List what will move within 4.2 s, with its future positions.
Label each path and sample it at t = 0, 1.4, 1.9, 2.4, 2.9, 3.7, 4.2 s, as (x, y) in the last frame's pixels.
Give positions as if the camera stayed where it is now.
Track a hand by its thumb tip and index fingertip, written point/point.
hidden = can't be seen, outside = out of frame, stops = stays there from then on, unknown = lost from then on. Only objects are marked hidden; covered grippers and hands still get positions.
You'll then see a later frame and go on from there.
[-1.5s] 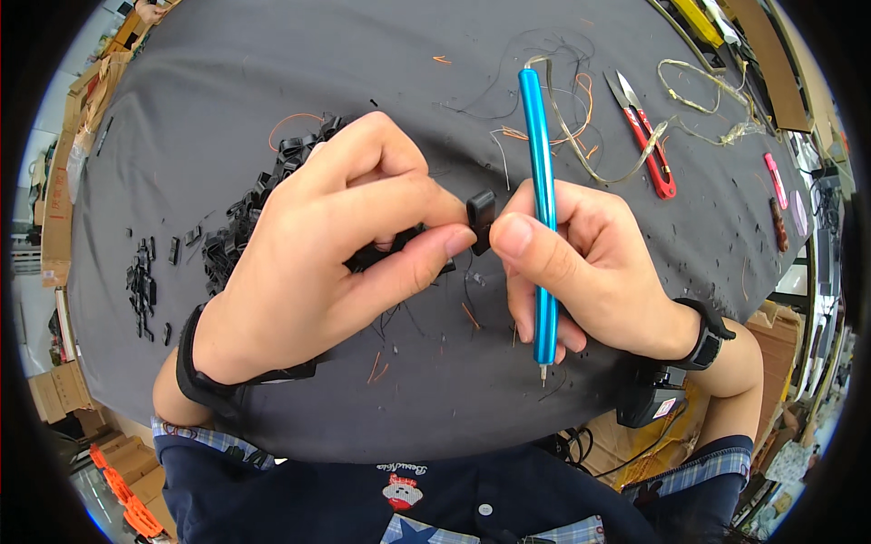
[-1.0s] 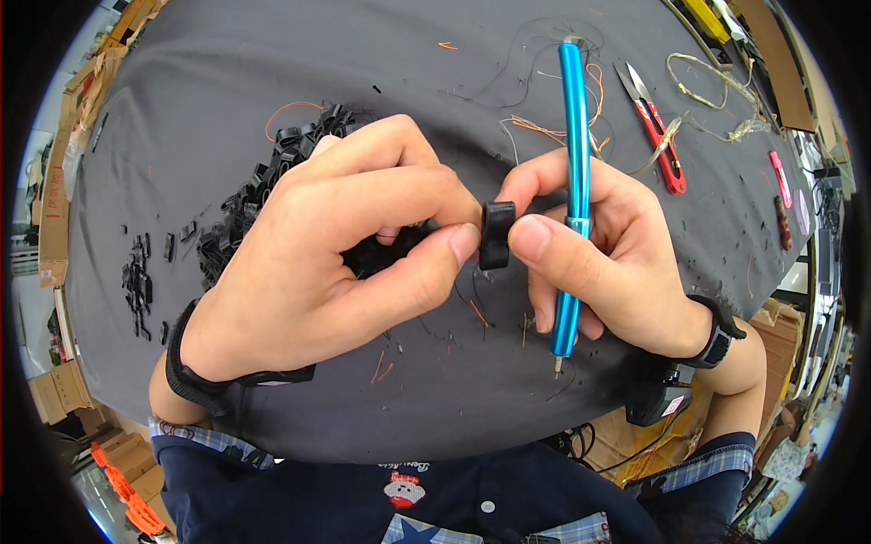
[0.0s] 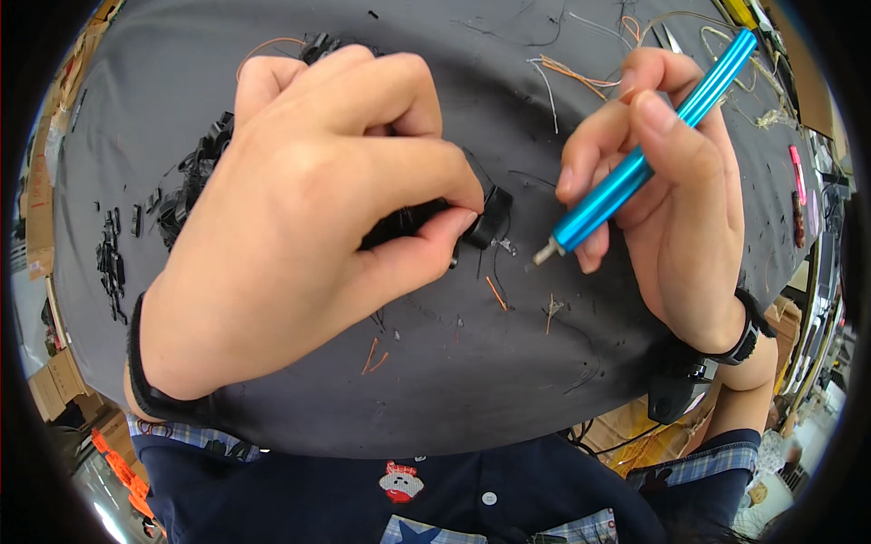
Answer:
blue heat pen: (656, 150) (639, 137) (600, 183) (615, 174) (627, 181) (615, 185) (598, 186)
black ribbon bow: (489, 218) (488, 215) (497, 200) (522, 183) (533, 190) (519, 218) (508, 215)
left hand: (426, 230)/(460, 202) (406, 208)/(426, 192) (442, 152)/(458, 155) (450, 150)/(470, 146) (434, 191)/(474, 147) (384, 216)/(427, 183) (384, 193)/(433, 173)
right hand: (662, 77)/(616, 71) (652, 71)/(613, 61) (546, 212)/(508, 174) (547, 194)/(534, 171) (570, 184)/(534, 178) (551, 222)/(527, 205) (535, 214)/(525, 204)

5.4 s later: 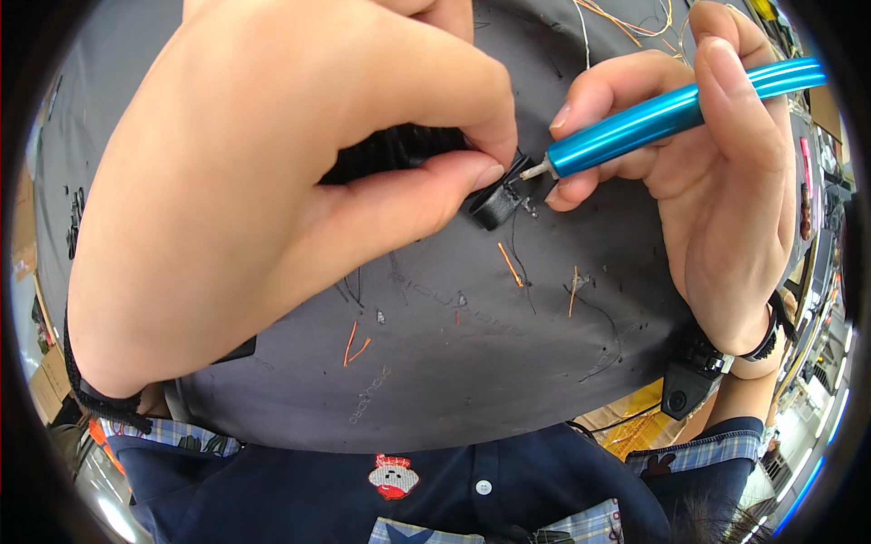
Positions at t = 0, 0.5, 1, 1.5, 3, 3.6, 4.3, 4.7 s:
blue heat pen: (687, 107) (671, 110) (674, 110) hidden (697, 99) (687, 97) (686, 104) (706, 103)
black ribbon bow: (501, 193) (498, 193) (499, 194) (495, 193) (483, 185) (476, 179) (485, 181) (498, 145)
left hand: (400, 179)/(431, 142) (410, 170)/(434, 137) (402, 172)/(424, 147) (403, 176)/(483, 130) (376, 166)/(404, 140) (336, 197)/(354, 158) (339, 210)/(358, 164) (312, 260)/(306, 224)

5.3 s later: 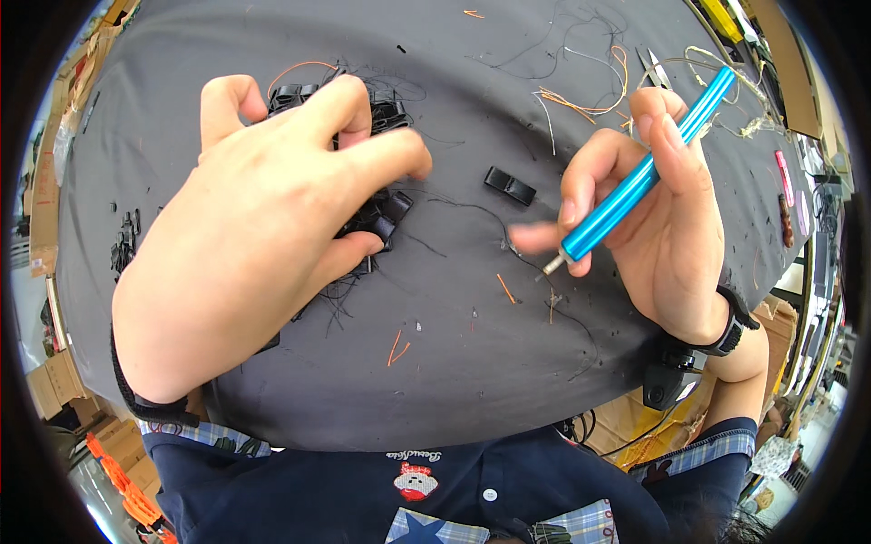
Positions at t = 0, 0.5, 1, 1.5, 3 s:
blue heat pen: (649, 171) (609, 201) (588, 214) (560, 225) (626, 181)
black ribbon bow: hidden (518, 219) (511, 237) (496, 234) (487, 231)
left hand: (338, 238)/(372, 185) (455, 230)/(495, 170) (407, 235)/(442, 197) (429, 232)/(428, 214) (421, 243)/(439, 225)
right hand: (675, 99)/(636, 121) (586, 179)/(532, 188) (537, 251)/(533, 224) (517, 263)/(543, 251) (672, 110)/(613, 113)

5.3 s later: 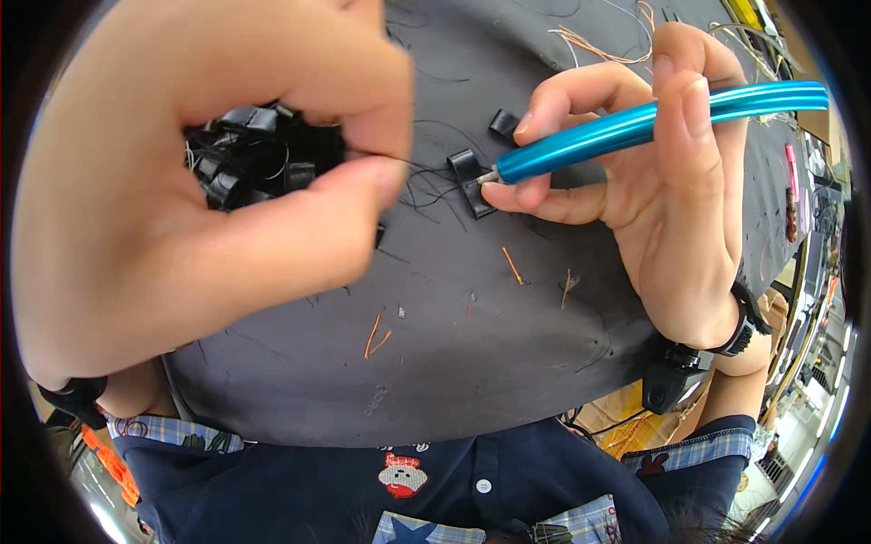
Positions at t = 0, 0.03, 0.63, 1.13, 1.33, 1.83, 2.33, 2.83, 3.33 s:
blue heat pen: (653, 120) (657, 118) (712, 147) (673, 100) (669, 102) (666, 96) (662, 93) (739, 126) (735, 127)
black ribbon bow: (472, 184) (472, 183) (483, 189) (482, 166) (478, 170) (476, 165) (479, 165) (492, 181) (492, 181)
left hand: (308, 207)/(303, 169) (304, 206)/(291, 167) (414, 198)/(414, 174) (397, 190)/(409, 144) (380, 170)/(373, 135) (390, 156)/(355, 119) (401, 173)/(361, 129) (433, 199)/(510, 107) (443, 179)/(481, 131)
right hand: (719, 51)/(643, 59) (723, 49)/(647, 57) (768, 74)/(711, 80) (723, 58)/(663, 37) (719, 56)/(655, 35) (715, 43)/(639, 26) (704, 39)/(628, 20) (791, 80)/(738, 71) (780, 74)/(730, 77)

